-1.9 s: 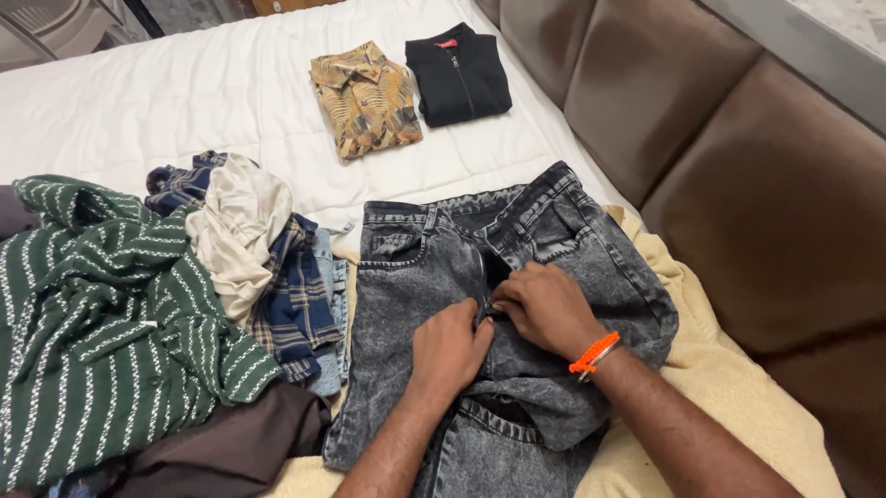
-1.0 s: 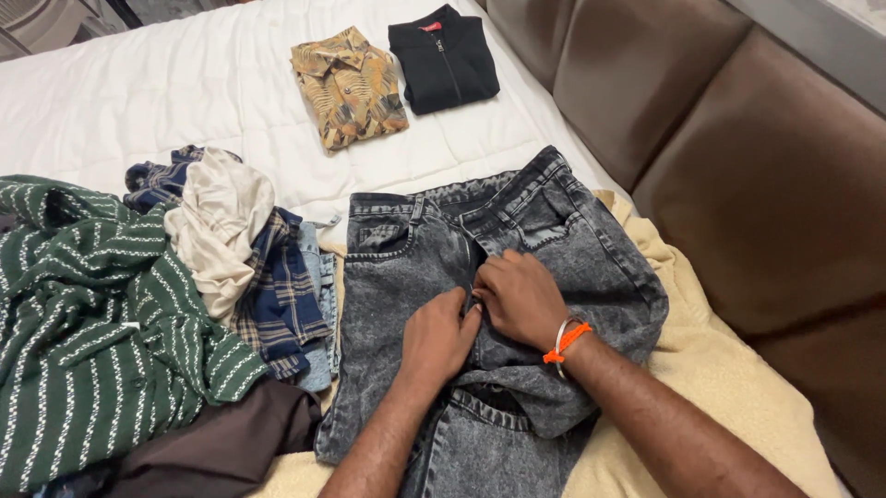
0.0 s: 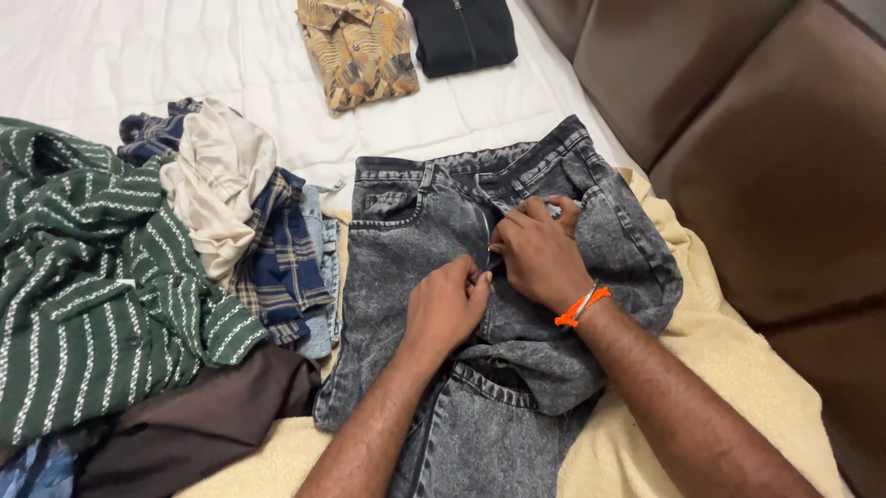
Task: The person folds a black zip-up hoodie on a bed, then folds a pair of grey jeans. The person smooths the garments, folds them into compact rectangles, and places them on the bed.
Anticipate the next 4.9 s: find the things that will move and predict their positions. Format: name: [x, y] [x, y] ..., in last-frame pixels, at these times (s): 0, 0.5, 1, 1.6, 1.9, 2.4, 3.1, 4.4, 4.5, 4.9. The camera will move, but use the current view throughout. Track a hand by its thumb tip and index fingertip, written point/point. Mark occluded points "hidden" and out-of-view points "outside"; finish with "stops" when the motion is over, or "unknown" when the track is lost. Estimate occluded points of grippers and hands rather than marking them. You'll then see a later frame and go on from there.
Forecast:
grey acid-wash jeans: [501, 325] [502, 321] [507, 316] [516, 309] [515, 309] [520, 310] [516, 310] [495, 318] stops
left hand: [490, 277]/[471, 280] [486, 271]/[471, 275] [493, 272]/[480, 276] [506, 282]/[490, 285] [507, 285]/[490, 287] [498, 300]/[500, 295] [507, 291]/[492, 289] [453, 228]/[448, 203] [459, 233]/[446, 212] [465, 227]/[448, 235]
right hand: [502, 244]/[502, 247] [500, 248]/[496, 250] [511, 224]/[508, 228] [515, 191]/[515, 195] [516, 181]/[514, 186] [514, 185]/[514, 187] [535, 182]/[523, 173] [508, 254]/[492, 248] [510, 261]/[499, 249] [522, 240]/[541, 210]

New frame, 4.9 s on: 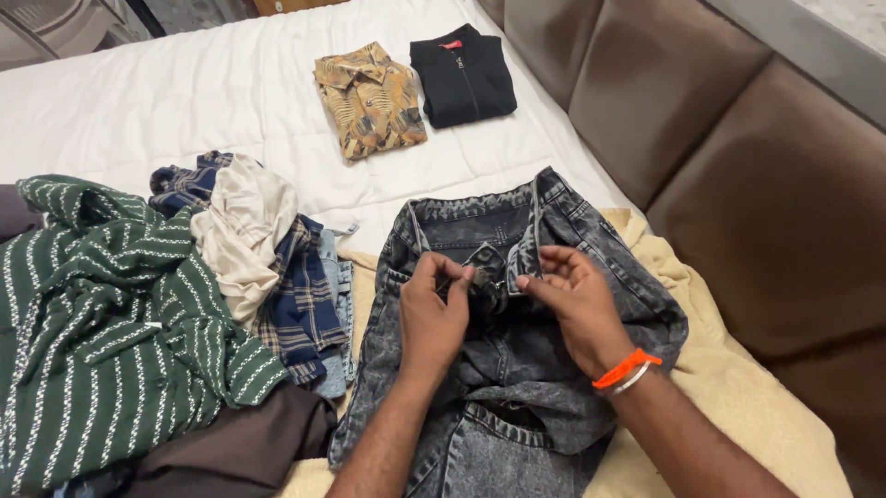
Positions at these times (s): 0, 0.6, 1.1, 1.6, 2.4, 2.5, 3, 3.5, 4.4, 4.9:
left hand: [470, 269]/[454, 276] [474, 286]/[478, 281] [477, 285]/[475, 276] [476, 296]/[470, 288] [467, 292]/[474, 285] [467, 293]/[474, 285] [475, 291]/[477, 285] [460, 304]/[508, 271] [455, 315]/[467, 298] [462, 305]/[473, 294]
right hand: [525, 280]/[542, 251] [509, 291]/[511, 294] [497, 291]/[510, 283] [494, 297]/[503, 289] [490, 299]/[490, 296] [486, 303]/[494, 301] [486, 310]/[497, 289] [484, 326]/[489, 291] [486, 320]/[484, 303] [502, 310]/[498, 296]

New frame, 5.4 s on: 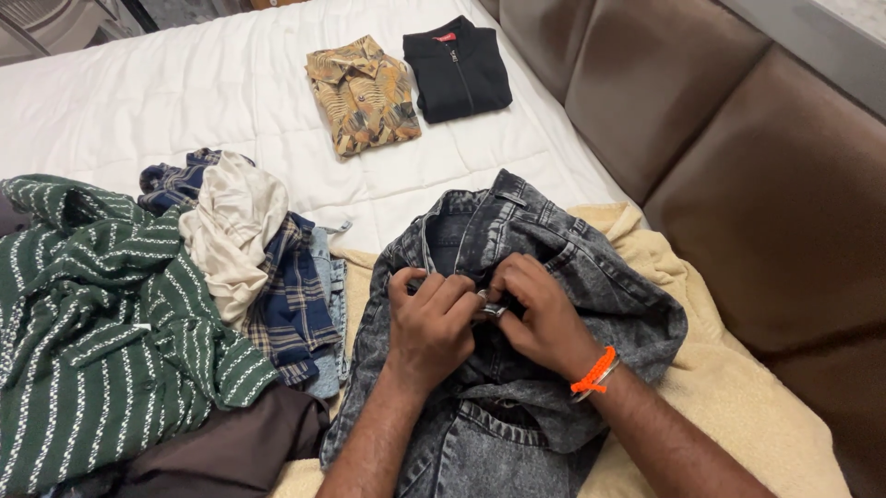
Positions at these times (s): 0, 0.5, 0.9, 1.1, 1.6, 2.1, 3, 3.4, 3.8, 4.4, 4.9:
left hand: [475, 305]/[476, 302] [461, 303]/[479, 291] [468, 306]/[480, 296] [471, 301]/[487, 292] [480, 302]/[480, 292] [487, 303]/[489, 293] [488, 300]/[493, 290] [483, 292]/[482, 286] [482, 306]/[486, 290] [485, 308]/[496, 295] [482, 295]/[482, 286]

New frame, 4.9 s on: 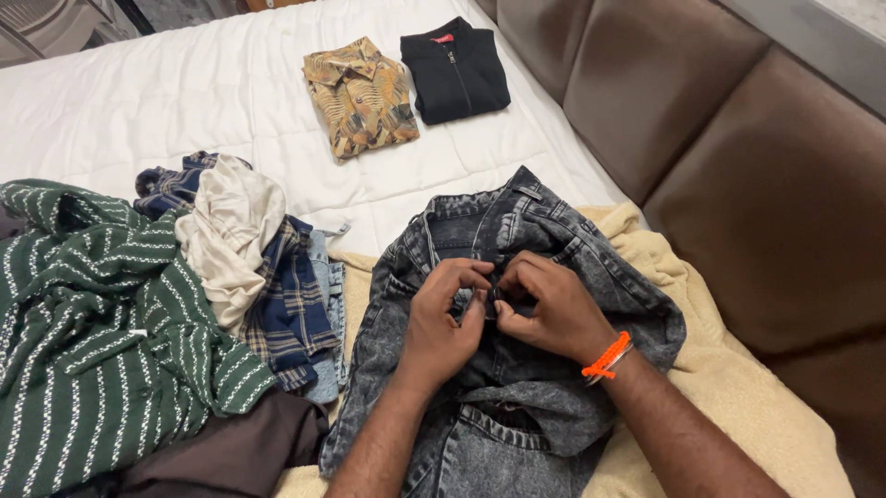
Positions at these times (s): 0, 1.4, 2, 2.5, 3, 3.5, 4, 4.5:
grey acid-wash jeans: [498, 358] [518, 349] [510, 334] [507, 292] [495, 311] [488, 288] [463, 221] [463, 242]
left hand: [481, 295]/[480, 287] [476, 311]/[465, 299] [385, 257]/[358, 247] [325, 143]/[296, 136] [342, 244]/[332, 225] [340, 160]/[350, 173] [367, 29]/outside [418, 275]/[382, 239]
right hand: [498, 308]/[510, 289] [541, 286]/[560, 253] [636, 215]/[650, 192] [663, 95]/[688, 83] [626, 189]/[631, 170] [595, 101]/[586, 121] outside [501, 285]/[498, 244]

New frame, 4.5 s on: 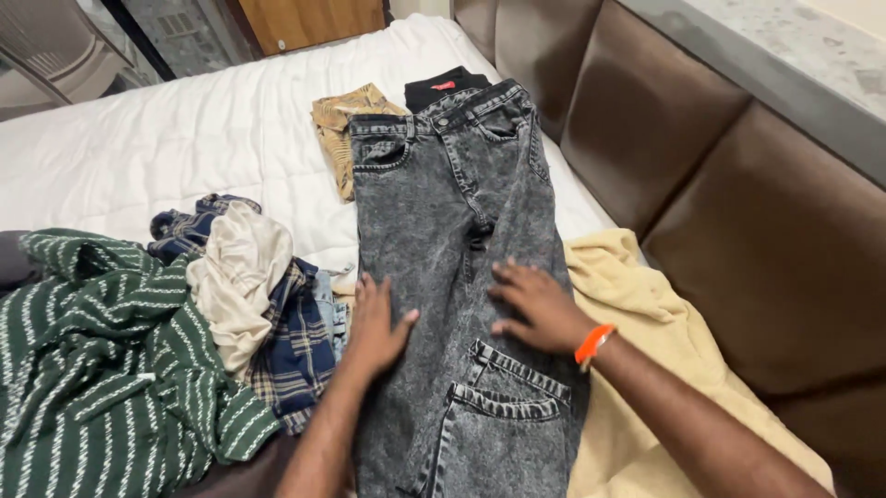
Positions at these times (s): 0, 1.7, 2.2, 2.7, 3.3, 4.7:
grey acid-wash jeans: [460, 284] [453, 293] [467, 259] [473, 265] [461, 275] [448, 281]
left hand: [416, 315]/[381, 279] outside/[578, 483] unknown
right hand: [496, 327]/[493, 287] [614, 389]/[575, 348] [758, 374]/[735, 329] [733, 386]/[736, 330] [565, 428]/[533, 362] [537, 218]/[546, 193]

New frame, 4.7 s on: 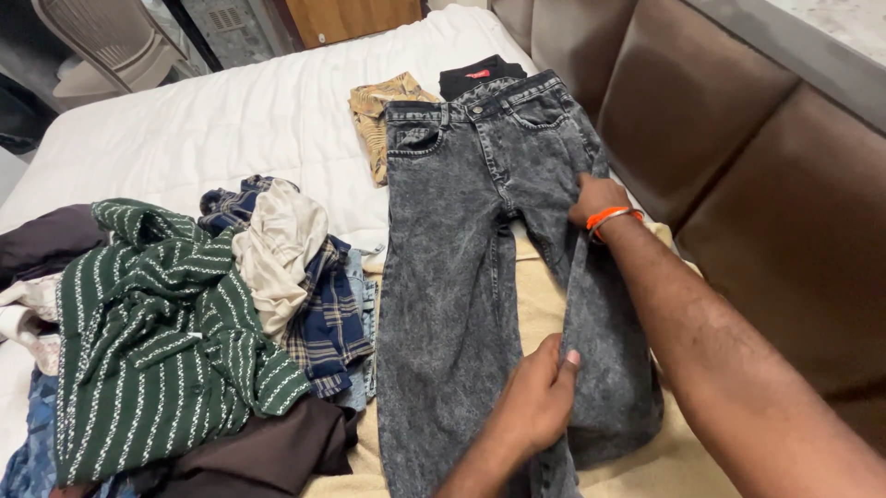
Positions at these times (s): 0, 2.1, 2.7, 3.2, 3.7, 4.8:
grey acid-wash jeans: [478, 270] [447, 308] [441, 335] [453, 382] [465, 409] [462, 387]
left hand: [575, 355]/[568, 361] [432, 442]/[389, 408] [431, 445]/[405, 398] outside outside outside

